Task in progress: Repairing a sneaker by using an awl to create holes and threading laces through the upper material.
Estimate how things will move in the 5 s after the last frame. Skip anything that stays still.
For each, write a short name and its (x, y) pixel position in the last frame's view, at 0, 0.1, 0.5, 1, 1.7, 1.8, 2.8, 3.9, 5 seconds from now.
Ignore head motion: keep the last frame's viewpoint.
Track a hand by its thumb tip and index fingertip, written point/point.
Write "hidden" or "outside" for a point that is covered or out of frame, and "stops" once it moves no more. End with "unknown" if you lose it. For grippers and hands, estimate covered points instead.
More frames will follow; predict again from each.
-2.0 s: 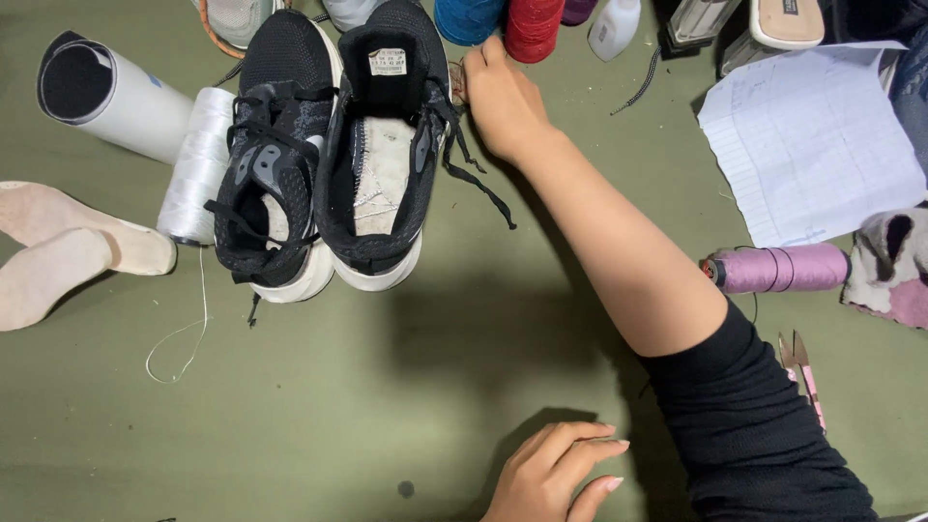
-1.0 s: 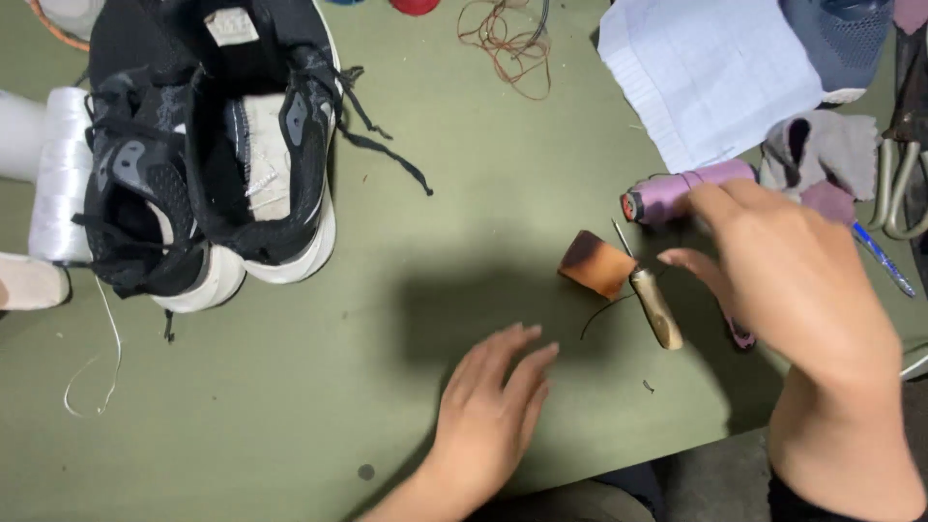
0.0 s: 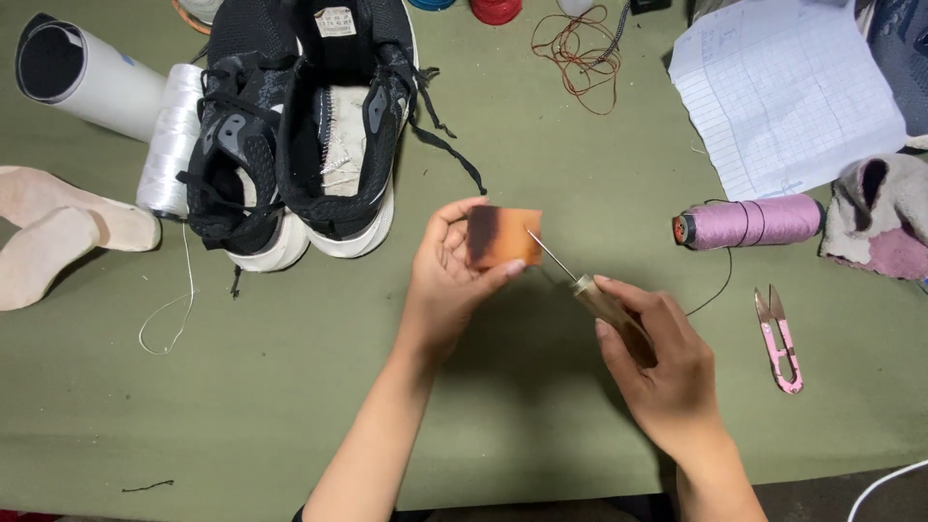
orange wax block: (505, 236) (495, 229) (486, 245) (492, 247) (515, 169) stops
wooden-handled awl: (597, 300) (592, 303) (575, 309) (553, 295) (635, 206) (631, 205) (640, 214) stops
white thread spool: (171, 141) (171, 141) (171, 141) (171, 141) (171, 141) (171, 141) (149, 98) (160, 198) (160, 198)
black sneaker with white sole: (344, 123) (344, 123) (344, 123) (344, 123) (344, 123) (344, 123) (344, 123) (411, 382) (391, 439)
black shoelace: (431, 130) (431, 130) (431, 130) (431, 130) (431, 130) (431, 130) (431, 130) hidden (455, 373)
left hand: (519, 267)/(485, 204) (492, 251)/(467, 213) (476, 247)/(472, 236) (486, 259)/(476, 243) (521, 344)/(497, 358) (486, 357)/(472, 359) (166, 58)/(163, 59) (428, 326)/(429, 325) (332, 491)/(347, 506)
right hand: (607, 327)/(603, 286) (603, 329)/(596, 290) (589, 326)/(582, 300) (567, 315)/(556, 291) (601, 252)/(605, 210) (580, 259)/(582, 218) (579, 317)/(580, 281) (531, 367)/(507, 303) (588, 411)/(579, 429)

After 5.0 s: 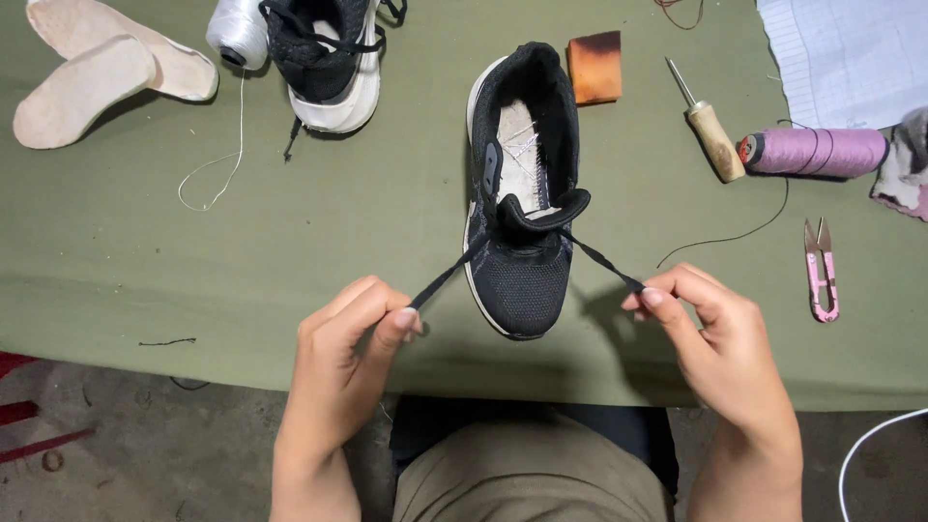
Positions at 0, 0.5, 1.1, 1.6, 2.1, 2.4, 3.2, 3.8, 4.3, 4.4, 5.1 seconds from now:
black sneaker with white sole: (522, 191) (522, 191) (522, 191) (522, 191) (523, 179) (526, 193) (545, 229) stops
black shoelace: (522, 239) (529, 174) (543, 127) (631, 137) (550, 202) (557, 223) (529, 233) (527, 236) (536, 267) (537, 267) (556, 268)
left hand: (406, 308)/(410, 337) (527, 153)/(512, 164) (571, 69)/(546, 120) (627, 191)/(639, 156) (542, 195)/(546, 193) (552, 167)/(540, 192) (484, 238)/(480, 234) (478, 222)/(476, 224) (487, 269)/(484, 273) (494, 272)/(485, 272) (526, 271)/(512, 257)
right hand: (649, 290)/(631, 315) (543, 163)/(546, 169) (558, 54)/(578, 105) (574, 26)/(560, 35) (584, 208)/(597, 182) (578, 222)/(592, 203) (589, 220)/(576, 241) (611, 210)/(592, 228) (615, 254)/(616, 238) (614, 252)/(618, 236) (616, 237)/(635, 206)

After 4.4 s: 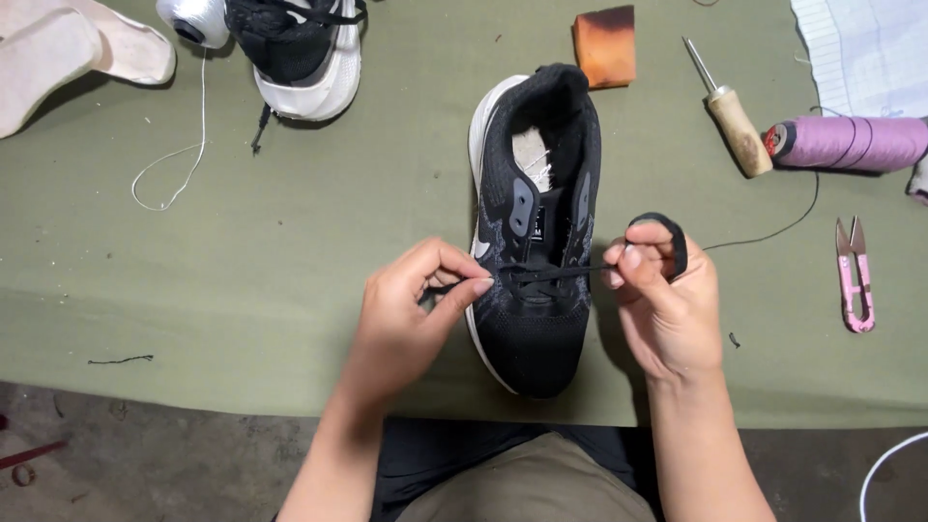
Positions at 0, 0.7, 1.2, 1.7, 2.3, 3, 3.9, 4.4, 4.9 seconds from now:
black shoelace: (539, 273) (561, 275) (568, 270) stops
left hand: (491, 279)/(480, 280) (527, 279)/(511, 262) (522, 265)/(511, 258) (513, 258)/(504, 256) (504, 256)/(489, 258) (505, 251)/(492, 254) (500, 249)/(487, 252) (500, 242)/(491, 240) (494, 245)/(481, 244)
right hand: (625, 255)/(629, 236) (629, 238)/(650, 203) (620, 213)/(646, 183) (634, 214)/(651, 198) (644, 218)/(664, 204) (657, 216)/(676, 201) (645, 205)/(661, 190) (634, 196)/(657, 180) (634, 186)/(656, 174)

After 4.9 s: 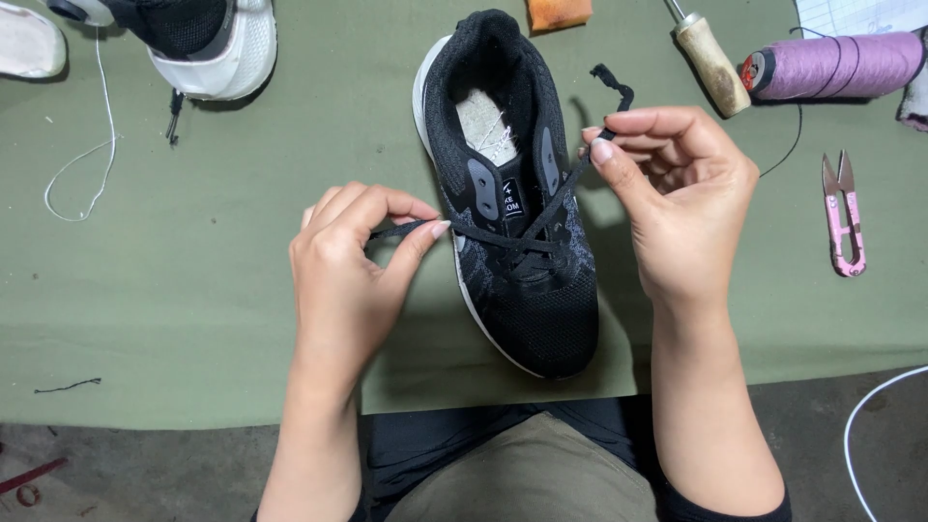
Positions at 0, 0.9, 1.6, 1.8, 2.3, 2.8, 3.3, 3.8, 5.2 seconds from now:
black shoelace: (523, 242) (525, 242) (528, 242) (527, 242) (582, 202) (508, 262) (466, 222) (446, 229) (547, 259)
left hand: (443, 225)/(427, 226) (415, 218)/(407, 223) (407, 223)/(403, 228) (412, 217)/(399, 204) (583, 220)/(578, 210) (430, 249)/(415, 248) (452, 205)/(438, 208) (422, 202)/(442, 173) (531, 244)/(534, 242)
right hand: (591, 143)/(614, 126) (598, 153)/(621, 139) (609, 153)/(633, 139) (624, 154)/(647, 138) (593, 185)/(617, 170) (590, 282)/(594, 235) (546, 251)/(587, 220) (573, 234)/(577, 240) (705, 87)/(742, 13)

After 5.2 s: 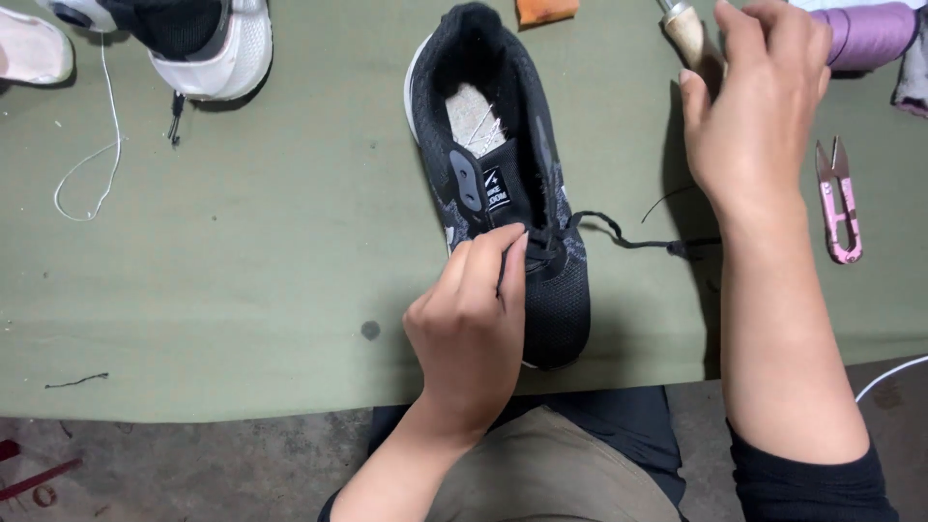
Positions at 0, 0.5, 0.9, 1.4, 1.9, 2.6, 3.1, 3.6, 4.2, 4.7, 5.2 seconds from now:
wooden-handled awl: (690, 39) (722, 113) (603, 252) (565, 274) (584, 132) (542, 183) (536, 183) (535, 158) (552, 161) (543, 184) (549, 191)
black sneaker with white sole: (497, 186) (503, 181) (505, 185) (473, 197) (485, 203) (452, 188) (458, 187) (471, 201) (481, 211) (487, 220) (493, 227)
black shoelace: (529, 249) (522, 238) (535, 245) (508, 251) (491, 279) (477, 258) (482, 273) (486, 264) (487, 288) stops
left hand: (514, 235)/(517, 233) (504, 226)/(503, 239) (521, 229)/(528, 228) (499, 253)/(492, 242) (461, 260)/(470, 253) (454, 274)/(471, 267) (457, 282)/(469, 277) (463, 269)/(467, 255) (465, 262)/(471, 259) (466, 268)/(472, 268) (473, 276)/(478, 276)
right hand: (690, 80)/(722, 5) (714, 152)/(742, 128) (596, 273)/(577, 239) (586, 295)/(554, 259) (605, 139)/(584, 104) (559, 206)/(538, 173) (555, 203)/(538, 191) (550, 184)/(521, 178) (565, 170)/(536, 166) (549, 175)/(542, 194) (555, 223)/(538, 204)

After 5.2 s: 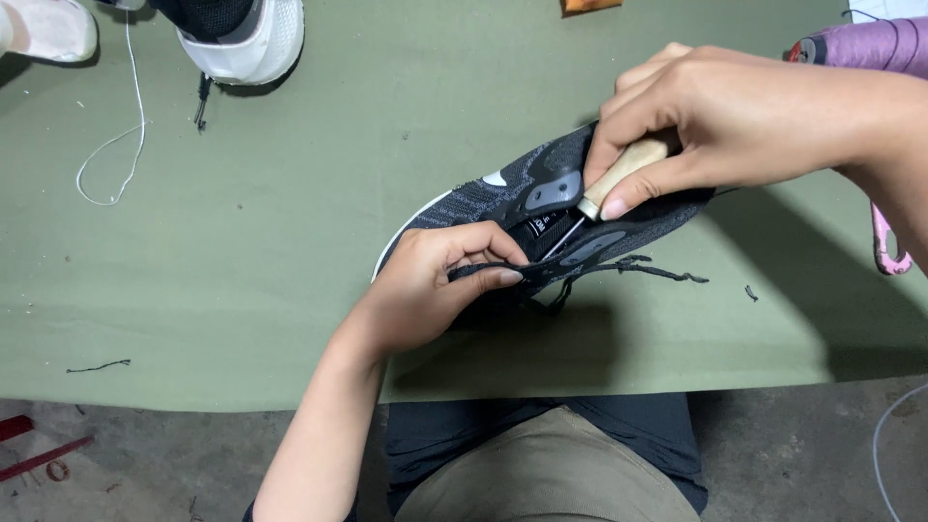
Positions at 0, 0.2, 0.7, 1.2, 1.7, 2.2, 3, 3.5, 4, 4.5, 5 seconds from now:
wooden-handled awl: (609, 186) (608, 192) (597, 201) (609, 196) (625, 185) (632, 237) (637, 301) (630, 312) (662, 349) (654, 367) (653, 361)
black shoelace: (536, 287) (540, 288) (538, 300) (537, 297) (533, 288) (516, 263) (505, 270) (508, 271) (515, 285) (505, 285) (515, 288)
left hand: (517, 273)/(521, 273) (519, 276)/(520, 268) (523, 272)/(527, 267) (518, 274)/(519, 276) (513, 267)/(515, 266) (507, 256)/(510, 253) (488, 252)/(492, 248) (499, 252)/(489, 251) (498, 310)/(496, 324) (465, 405)/(494, 348) (480, 302)/(493, 320)
right hand: (610, 220)/(589, 199) (603, 213)/(606, 219) (604, 227)/(589, 213) (618, 197)/(607, 195) (630, 200)/(614, 171) (657, 244)/(649, 180) (630, 312)/(638, 275) (630, 322)/(633, 291) (679, 355)/(641, 331) (662, 376)/(631, 342) (659, 372)/(635, 335)

